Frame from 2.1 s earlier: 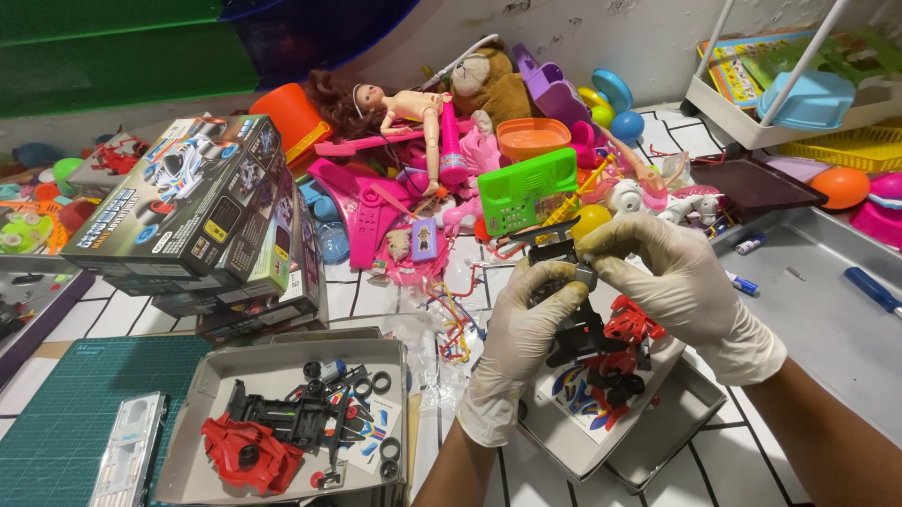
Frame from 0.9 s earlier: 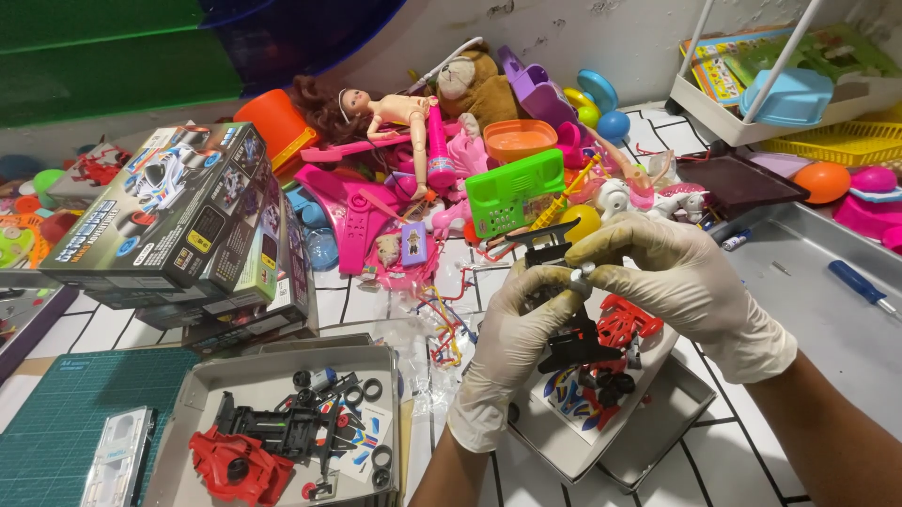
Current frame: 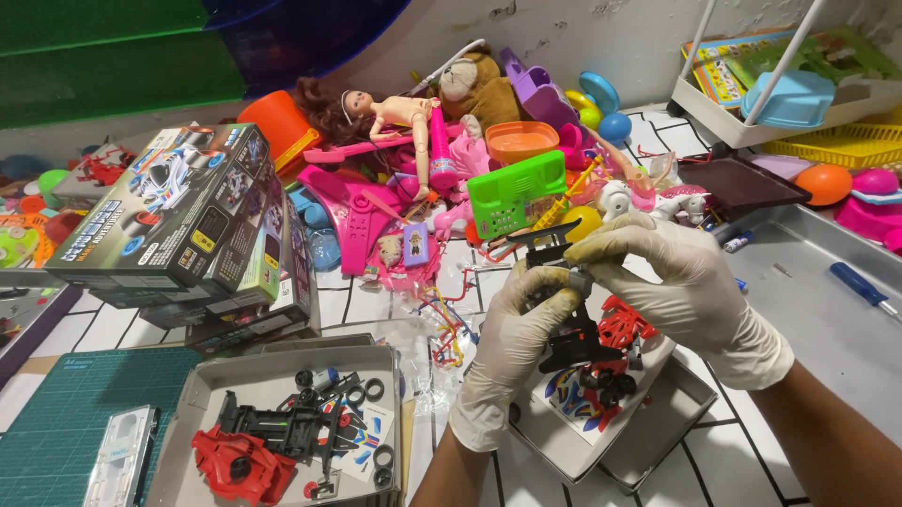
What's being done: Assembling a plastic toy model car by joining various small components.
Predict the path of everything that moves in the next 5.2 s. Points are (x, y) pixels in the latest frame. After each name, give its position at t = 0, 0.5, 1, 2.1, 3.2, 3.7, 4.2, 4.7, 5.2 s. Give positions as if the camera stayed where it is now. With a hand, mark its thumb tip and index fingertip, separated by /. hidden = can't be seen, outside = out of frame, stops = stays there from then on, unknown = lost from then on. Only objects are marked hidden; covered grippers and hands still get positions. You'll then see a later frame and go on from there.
small grey electric motor: (579, 283) (580, 282) (580, 284) (576, 281) (545, 262) (541, 260) (550, 262) (554, 264) (546, 262)
left hand: (577, 293)/(581, 285) (573, 294)/(575, 287) (576, 294)/(577, 288) (570, 289)/(573, 284) (541, 273)/(543, 261) (539, 266)/(546, 256) (546, 272)/(552, 262) (554, 275)/(559, 261) (548, 269)/(549, 257)
right hand: (584, 263)/(579, 252) (587, 262)/(581, 251) (587, 263)/(578, 253) (587, 264)/(580, 248) (580, 282)/(575, 240) (565, 280)/(555, 262) (568, 285)/(565, 273) (565, 272)/(570, 266) (590, 261)/(590, 249)

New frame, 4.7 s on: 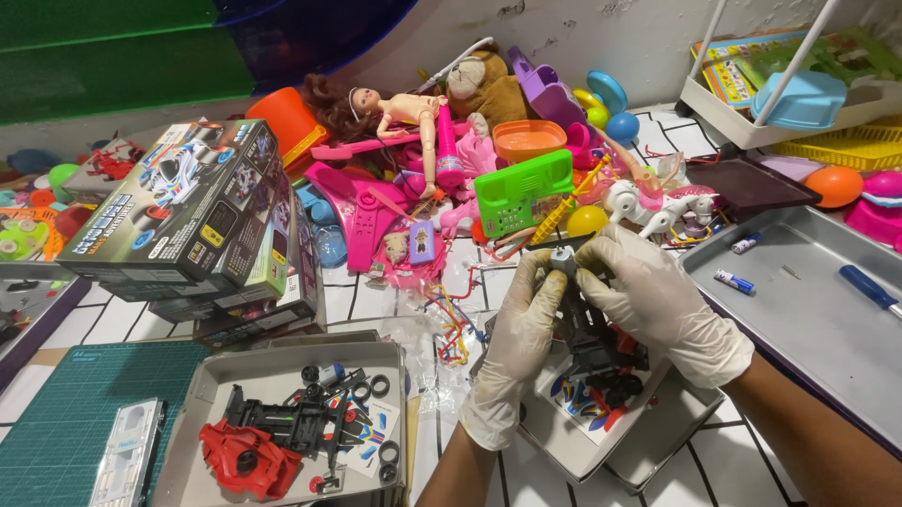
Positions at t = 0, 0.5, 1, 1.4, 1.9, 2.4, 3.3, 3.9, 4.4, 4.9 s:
black toy car chassis: (579, 313) (574, 307) (573, 326) (568, 343) (560, 337) (563, 354) stops
small grey electric motor: (562, 262) (554, 260) (566, 272) (577, 288) (559, 277) (553, 273) (586, 291) (603, 329) stops
left hand: (562, 272)/(567, 259) (556, 267)/(557, 255) (573, 284)/(571, 272) (580, 296)/(578, 287) (554, 283)/(550, 275) (546, 277)/(543, 273) (571, 309)/(576, 295) (586, 336)/(602, 320) stops
right hand: (573, 269)/(578, 264) (598, 260)/(598, 247) (597, 259)/(586, 248) (596, 286)/(588, 283) (590, 299)/(587, 298) (587, 285)/(567, 274) (621, 318)/(612, 297) (629, 330)/(617, 309) (640, 324)/(624, 304) (626, 317)/(612, 302)

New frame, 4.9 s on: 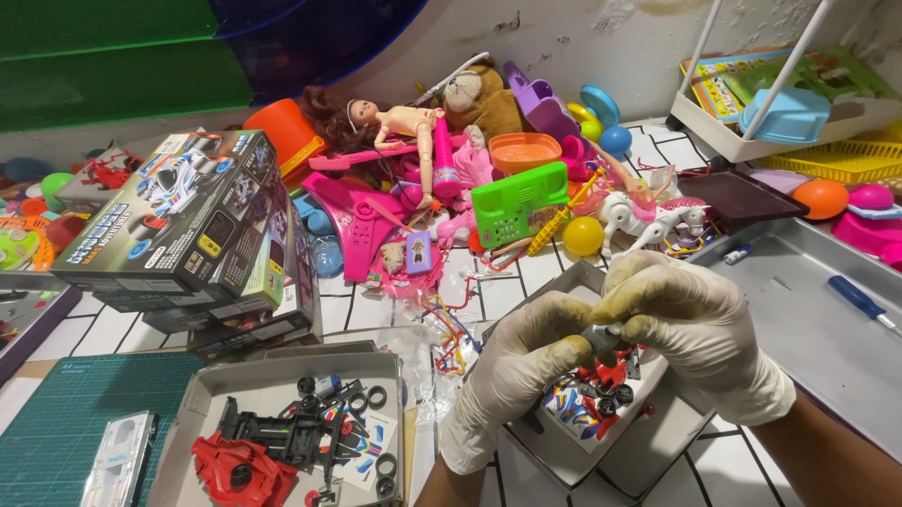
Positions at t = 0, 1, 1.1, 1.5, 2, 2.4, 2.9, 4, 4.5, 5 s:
small grey electric motor: (600, 339) (578, 302) (578, 302) (580, 305) (576, 306) (583, 300) (589, 306) (586, 307) stops
left hand: (585, 346)/(595, 327) (567, 309)/(575, 308) (566, 311)/(575, 308) (567, 325)/(579, 305) (563, 314)/(572, 310) (582, 317)/(578, 289) (594, 326)/(589, 281) (586, 321)/(581, 280) stops
right hand: (623, 328)/(609, 313) (595, 313)/(603, 272) (595, 306)/(605, 271) (601, 305)/(602, 267) (602, 300)/(600, 275) (607, 290)/(605, 271) (598, 286)/(601, 262) (604, 277)/(595, 272) stops

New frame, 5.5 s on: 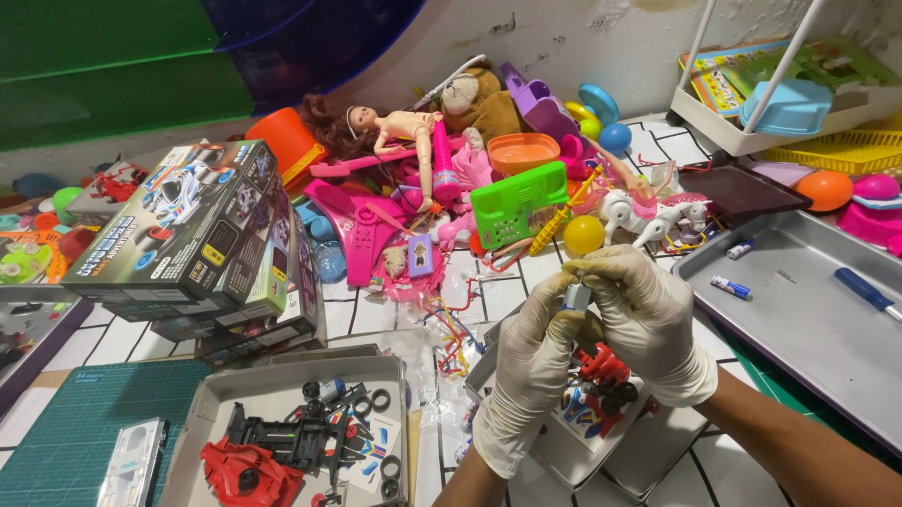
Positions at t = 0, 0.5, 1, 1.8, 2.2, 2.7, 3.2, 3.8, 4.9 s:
small grey electric motor: (576, 297) (574, 296) (574, 296) (565, 299) (559, 299) (563, 301) hidden hidden (542, 301)
tiny white pinion gear: hidden hidden hidden (585, 275) (584, 293) hidden hidden hidden (570, 300)
left hand: (576, 310)/(574, 272) (578, 309)/(581, 278) (569, 315)/(570, 277) (554, 315)/(570, 281) (552, 307)/(570, 289) (555, 302)/(569, 300) (568, 385)/(562, 362) (548, 372)/(554, 370) (540, 317)/(553, 282)
right hand: (591, 277)/(587, 269) (584, 268)/(580, 268) (592, 269)/(580, 263) (589, 279)/(586, 264) (590, 295)/(584, 287) (580, 306)/(576, 302) (578, 285)/(572, 276) (588, 280)/(580, 261) (578, 302)/(568, 290)

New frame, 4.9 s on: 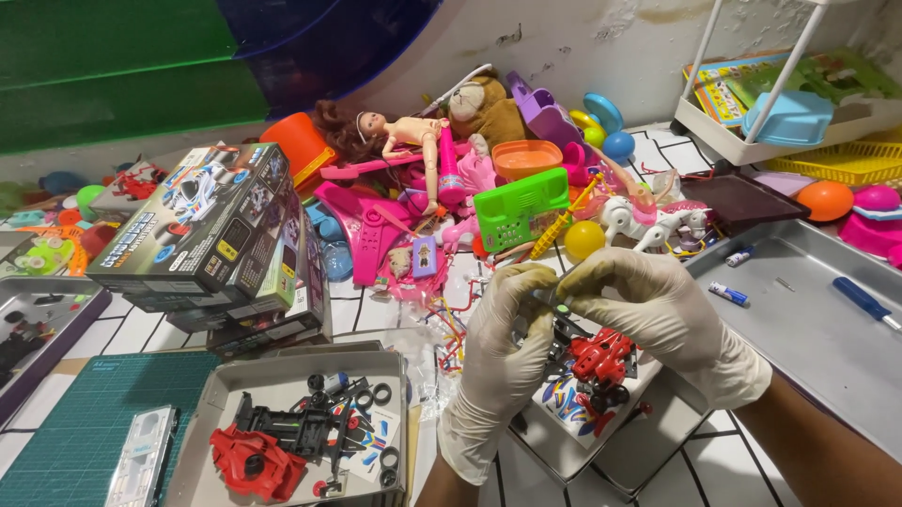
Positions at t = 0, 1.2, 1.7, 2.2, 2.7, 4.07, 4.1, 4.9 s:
left hand: (538, 315)/(551, 282) (556, 306)/(548, 276) (554, 305)/(547, 270) (559, 302)/(558, 278) (554, 303)/(553, 278) (562, 298)/(549, 267) (563, 298)/(553, 270) (548, 302)/(550, 277)

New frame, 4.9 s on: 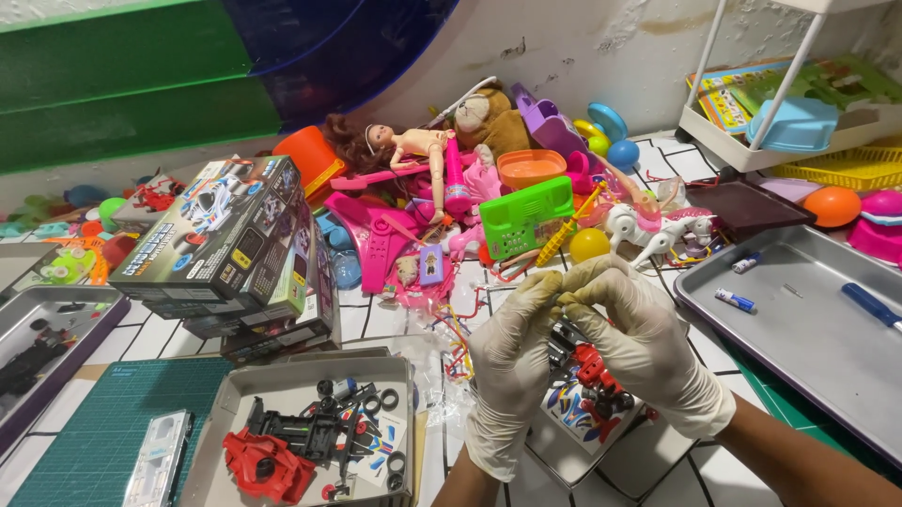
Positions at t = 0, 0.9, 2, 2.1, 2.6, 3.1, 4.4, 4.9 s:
left hand: (550, 307)/(551, 282) (551, 306)/(553, 281) (549, 306)/(534, 264) (549, 307)/(531, 266) (543, 308)/(534, 268) (527, 299)/(553, 283) (513, 309)/(567, 309) (514, 314)/(556, 312)
right hand: (572, 308)/(577, 311) (569, 304)/(571, 306) (565, 310)/(552, 268) (566, 313)/(552, 271) (565, 314)/(545, 271) (555, 326)/(533, 296) (536, 359)/(531, 324) (542, 352)/(536, 318)

